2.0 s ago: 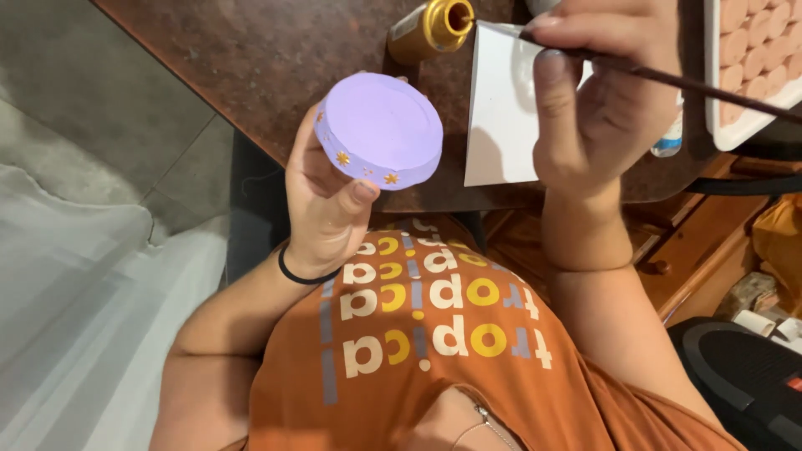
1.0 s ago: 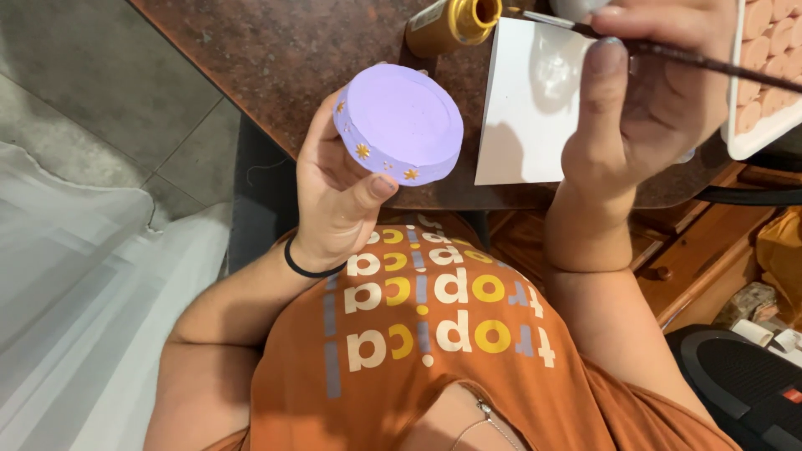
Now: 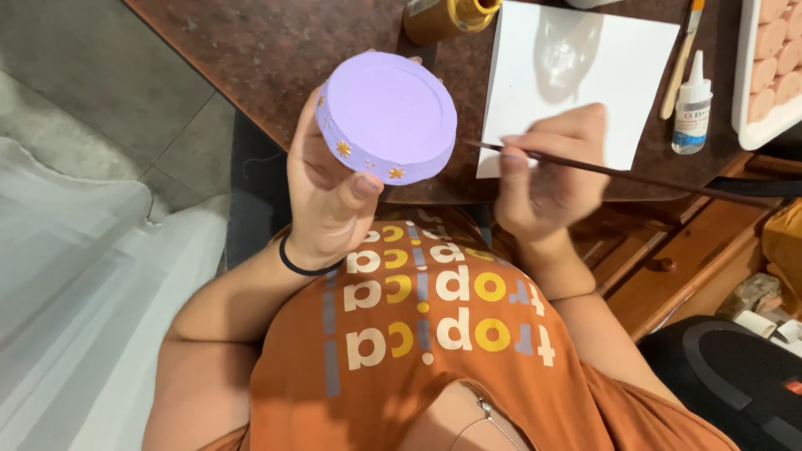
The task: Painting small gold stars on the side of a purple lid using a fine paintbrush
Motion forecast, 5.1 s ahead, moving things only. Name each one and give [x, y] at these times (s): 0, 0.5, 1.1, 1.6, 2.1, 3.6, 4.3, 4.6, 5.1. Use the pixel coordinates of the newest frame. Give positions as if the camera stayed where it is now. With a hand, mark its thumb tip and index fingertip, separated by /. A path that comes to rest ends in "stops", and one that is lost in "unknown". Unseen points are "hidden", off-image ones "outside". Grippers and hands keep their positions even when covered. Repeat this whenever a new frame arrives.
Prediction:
fine paintbrush with dark brown handle: [620, 174] [569, 174] [568, 176] [711, 160] [642, 256] [629, 272] [621, 274] [627, 270] [628, 265]
left hand: [368, 186]/[350, 75] [377, 184]/[355, 81] [378, 185]/[353, 80] [382, 177]/[352, 77] [393, 177]/[359, 71] stops
right hand: [515, 146]/[510, 140] [481, 139]/[480, 134] [478, 141]/[477, 136] [610, 141]/[650, 154] [492, 183]/[539, 207] [485, 182]/[521, 211] [475, 179]/[510, 208] [481, 182]/[515, 206] [481, 179]/[525, 201]

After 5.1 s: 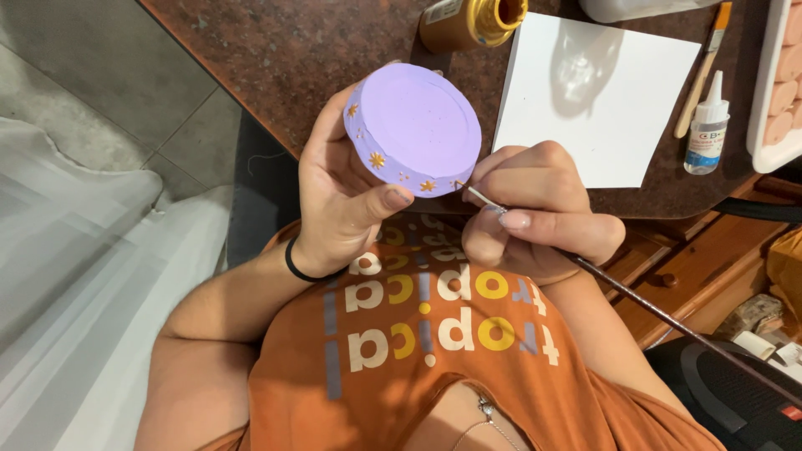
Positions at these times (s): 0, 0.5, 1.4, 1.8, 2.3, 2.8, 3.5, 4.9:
round purple lid with gold stars: [412, 130] [412, 130] [372, 130] [376, 135] [376, 136] [408, 122] stops
fine paintbrush with dark brown handle: [634, 297] [634, 297] [586, 200] [579, 199] [575, 197] [701, 271] [585, 293] [571, 287]
left hand: [402, 195]/[371, 83] [403, 197]/[372, 83] [362, 195]/[389, 92] [348, 186]/[386, 92] [338, 179]/[388, 89] [359, 169]/[404, 81] [375, 178]/[398, 73] [375, 182]/[399, 63]
right hand: [490, 199]/[534, 227] [497, 192]/[535, 229] [485, 159]/[483, 151] [473, 146]/[463, 141] [468, 150]/[459, 145] [607, 207]/[639, 236] [476, 218]/[528, 233] [469, 205]/[510, 223]

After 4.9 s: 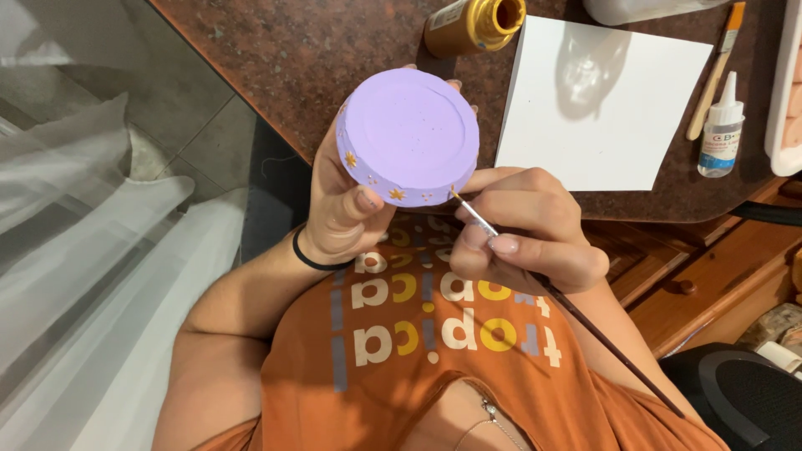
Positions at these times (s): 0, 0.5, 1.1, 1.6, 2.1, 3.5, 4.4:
right hand: [468, 218]/[506, 240] [475, 221]/[506, 239] [461, 216]/[503, 241] [463, 216]/[509, 235] [491, 229]/[525, 247] [476, 230]/[517, 243] [482, 222]/[515, 243]

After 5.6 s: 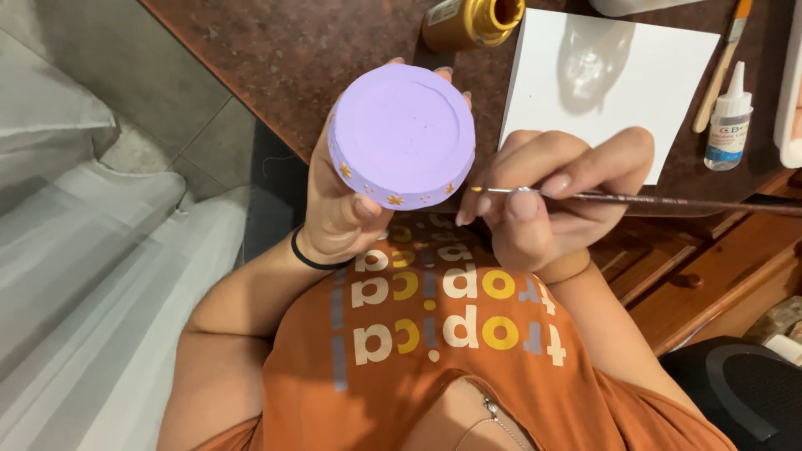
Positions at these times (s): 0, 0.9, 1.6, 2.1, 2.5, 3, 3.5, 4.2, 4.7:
fine paintbrush with dark brown handle: [652, 200] [641, 214] [641, 216] [636, 232] [639, 231] [638, 231] [609, 291] [605, 273] [565, 260]
right hand: [518, 181]/[566, 185] [501, 188]/[552, 190] [501, 190]/[556, 190] [501, 197]/[555, 199] [504, 189]/[559, 194] [499, 188]/[552, 198] [491, 204]/[527, 224] [501, 220]/[530, 222] [474, 216]/[499, 233]

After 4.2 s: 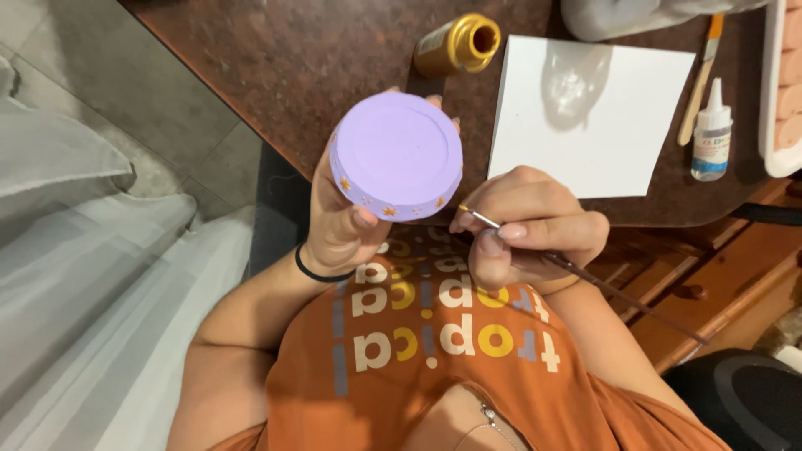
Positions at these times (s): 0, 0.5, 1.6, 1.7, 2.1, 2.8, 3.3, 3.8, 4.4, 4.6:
fine paintbrush with dark brown handle: [585, 276] [553, 267] [566, 279] [569, 281] [575, 280] stops
left hand: [373, 215]/[387, 97] [380, 214]/[387, 91] [376, 214]/[370, 99] [376, 215]/[370, 98] [378, 216]/[372, 99] [381, 216]/[374, 93] stops
right hand: [489, 230]/[515, 231] [467, 228]/[490, 243] [453, 231]/[475, 245] [453, 230]/[475, 242] [453, 234]/[480, 243] [453, 237]/[479, 247] [453, 233]/[478, 246] [453, 231]/[478, 241] [454, 239]/[477, 247] [455, 238]/[476, 250]

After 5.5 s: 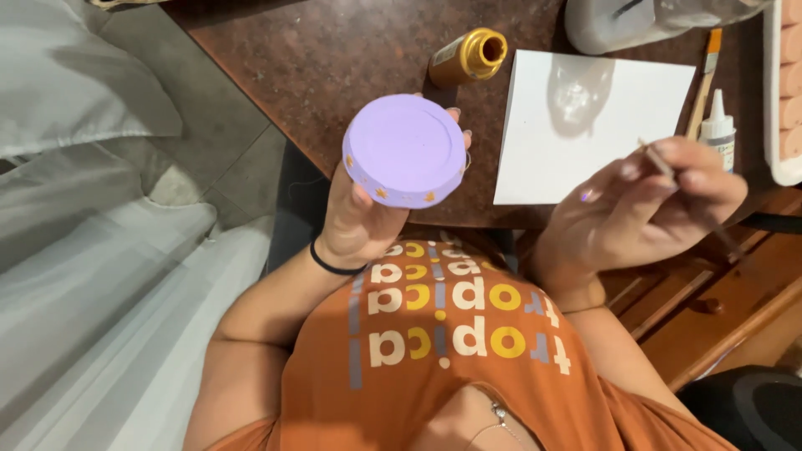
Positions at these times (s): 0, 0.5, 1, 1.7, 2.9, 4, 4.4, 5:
fine paintbrush with dark brown handle: [694, 200] [614, 204] [556, 201] [616, 220] [615, 260] [609, 263] [626, 256] [618, 256]
left hand: [362, 195]/[414, 104] [326, 174]/[426, 121] [335, 183]/[425, 119] [346, 189]/[425, 116] [371, 194]/[420, 98] stops
right hand: [663, 184]/[678, 182] [527, 190]/[513, 177] [491, 173]/[486, 174] [520, 181]/[507, 174] [498, 206]/[538, 218] [493, 204]/[536, 218] [502, 199]/[544, 211] [497, 206]/[540, 214]

